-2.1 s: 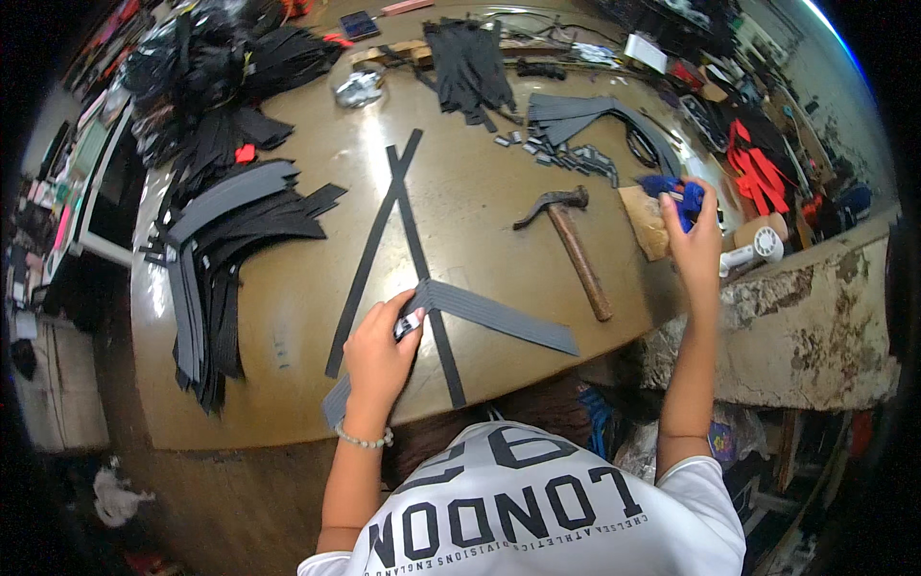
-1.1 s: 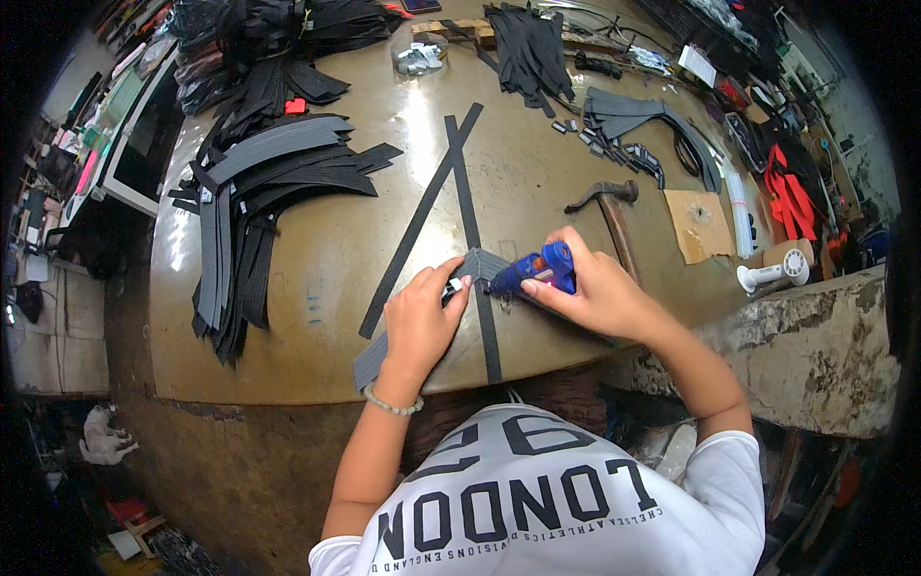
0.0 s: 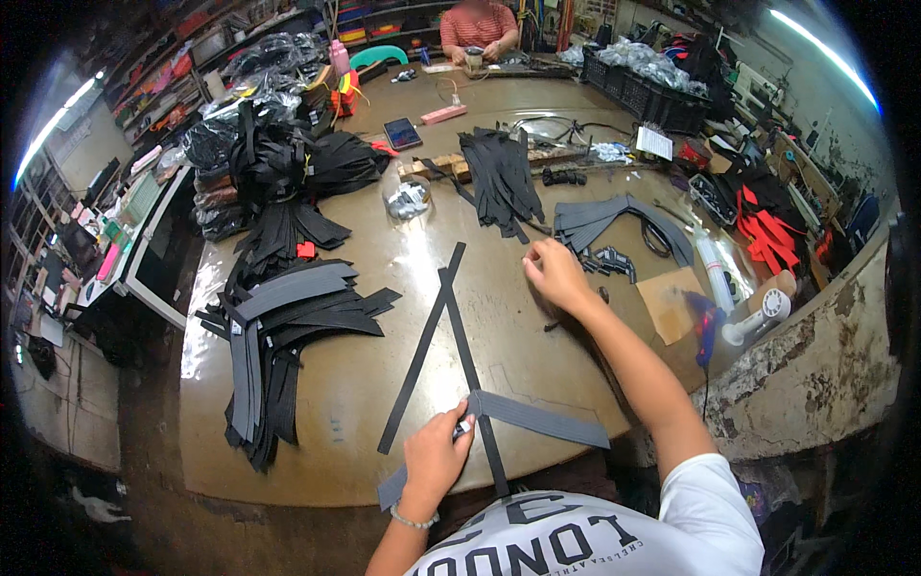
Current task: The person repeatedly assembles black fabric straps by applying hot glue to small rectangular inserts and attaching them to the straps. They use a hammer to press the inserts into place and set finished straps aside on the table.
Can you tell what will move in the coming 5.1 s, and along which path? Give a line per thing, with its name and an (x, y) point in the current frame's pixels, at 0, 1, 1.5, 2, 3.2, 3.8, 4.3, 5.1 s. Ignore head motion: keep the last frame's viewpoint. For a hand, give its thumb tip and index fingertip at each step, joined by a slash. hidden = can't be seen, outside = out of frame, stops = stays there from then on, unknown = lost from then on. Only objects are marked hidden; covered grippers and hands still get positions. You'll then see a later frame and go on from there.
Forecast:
wooden-handled hammer: (591, 335) (591, 335) (591, 335) (591, 335) (591, 335) (591, 335) (591, 335) (561, 340)
black fabric strip: (471, 374) (471, 374) (471, 374) (471, 374) (457, 374) (461, 370) (457, 376) (444, 366)
bunch of small labels: (460, 428) (429, 439) (415, 435) (443, 425) (461, 426) (467, 420) (463, 429) hidden
small folded label: hidden (471, 431) (451, 412) hidden hidden hidden hidden (448, 415)
left hand: (472, 422)/(463, 404) (456, 420)/(455, 423) (439, 411)/(437, 415) (463, 415)/(451, 420) (473, 422)/(467, 410) (482, 418)/(469, 403) (472, 427)/(466, 405) outside
right hand: (526, 261)/(533, 259) (512, 423)/(498, 410) (524, 366)/(521, 360) (499, 422)/(499, 405) (478, 399)/(477, 397) (485, 384)/(503, 381) (517, 436)/(489, 418) (559, 364)/(564, 377)

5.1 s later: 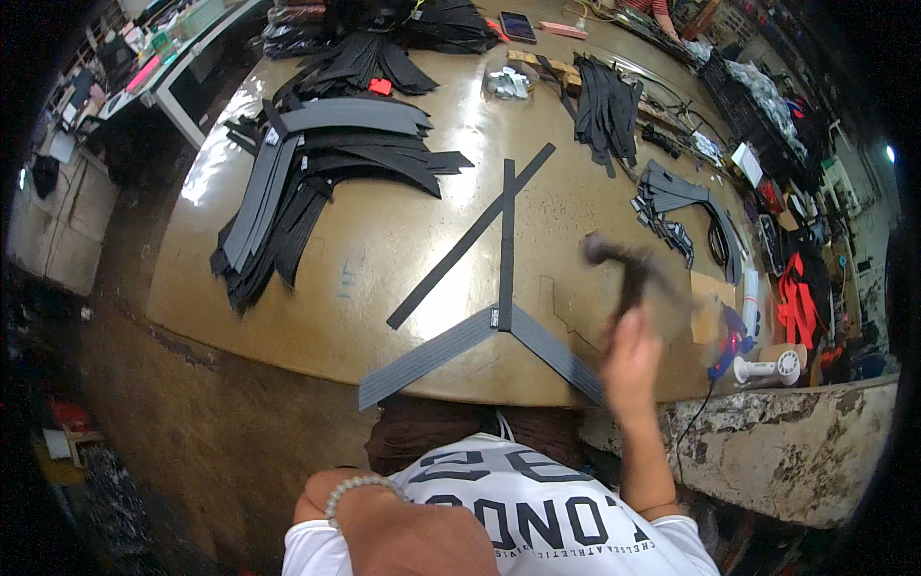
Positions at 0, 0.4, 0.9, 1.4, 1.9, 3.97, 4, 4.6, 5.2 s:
blue hot glue gun: (732, 338) (732, 338) (732, 338) (732, 338) (732, 338) (593, 292) (589, 292) (584, 346) (730, 331)
wooden-handled hammer: (630, 282) (520, 327) (656, 299) (660, 309) stops
grey V-shaped strap: (515, 320) (515, 320) (510, 301) (515, 273) (547, 350) (526, 317) (525, 317) (522, 312) (509, 308)
black fabric strip: (507, 262) (507, 262) (507, 262) (545, 229) (552, 287) (515, 339) (514, 340) (513, 341) (533, 284)
bunch of small labels: hidden hidden (466, 318) (488, 323) (509, 329) (495, 333) (495, 334) (496, 331) (531, 349)
left hand: outside outside (477, 323)/(466, 299) (509, 308)/(516, 323) (526, 334)/(507, 330) (495, 332)/(504, 310) (494, 332)/(503, 310) (497, 326)/(505, 307) (512, 284)/(561, 307)
right hand: (612, 307)/(606, 323) (519, 359)/(543, 359) (655, 316)/(672, 298) (549, 286)/(518, 280) (539, 323)/(523, 291) (591, 310)/(608, 282) (581, 310)/(598, 282) (588, 358)/(605, 329) (566, 362)/(571, 323)

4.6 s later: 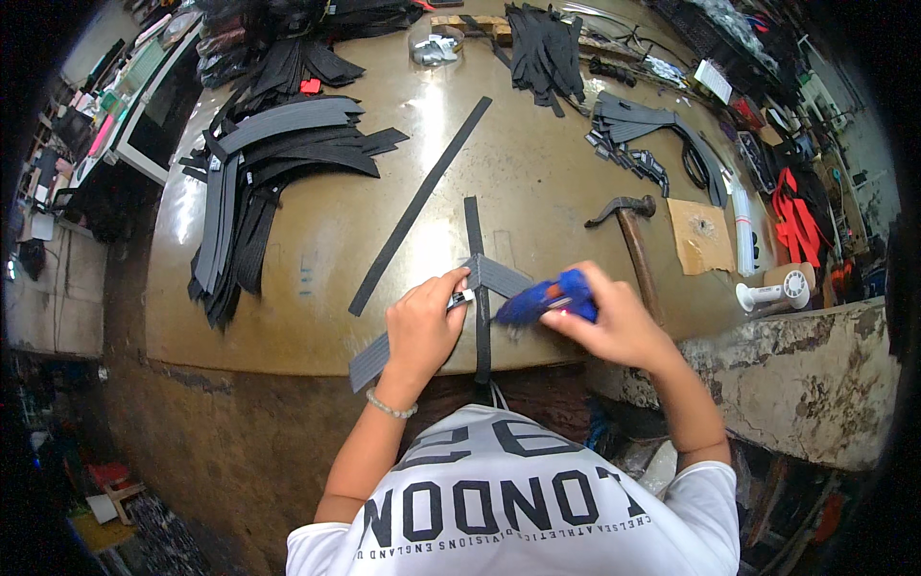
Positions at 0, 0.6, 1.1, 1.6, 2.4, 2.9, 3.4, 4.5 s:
blue hot glue gun: (551, 298) (722, 257) stops
grey V-shaped strap: (491, 274) (476, 272) (476, 272) (476, 272) (476, 272) (476, 272) (476, 272) (513, 283)
black fabric strip: (482, 305) (481, 242) (481, 242) (481, 242) (481, 242) (481, 242) (481, 242) (495, 262)
bunch of small labels: (460, 298) (489, 310) (431, 314) (435, 317) (441, 322) (449, 290) (438, 278) (459, 284)
small white label: hidden (506, 290) (500, 303) (505, 315) (503, 301) (484, 276) (478, 274) hidden
left hand: (461, 292)/(465, 272) (449, 246)/(520, 260) (483, 299)/(480, 291) (484, 317)/(496, 303) (492, 312)/(489, 306) (473, 283)/(462, 283) (466, 273)/(455, 268) (483, 281)/(467, 276)
right hand: (560, 310)/(576, 275) (525, 318)/(524, 275) (521, 288)/(501, 275) (521, 312)/(492, 314) (517, 308)/(505, 298) (488, 278)/(500, 281) (483, 281)/(497, 284) (493, 227)/(480, 221)

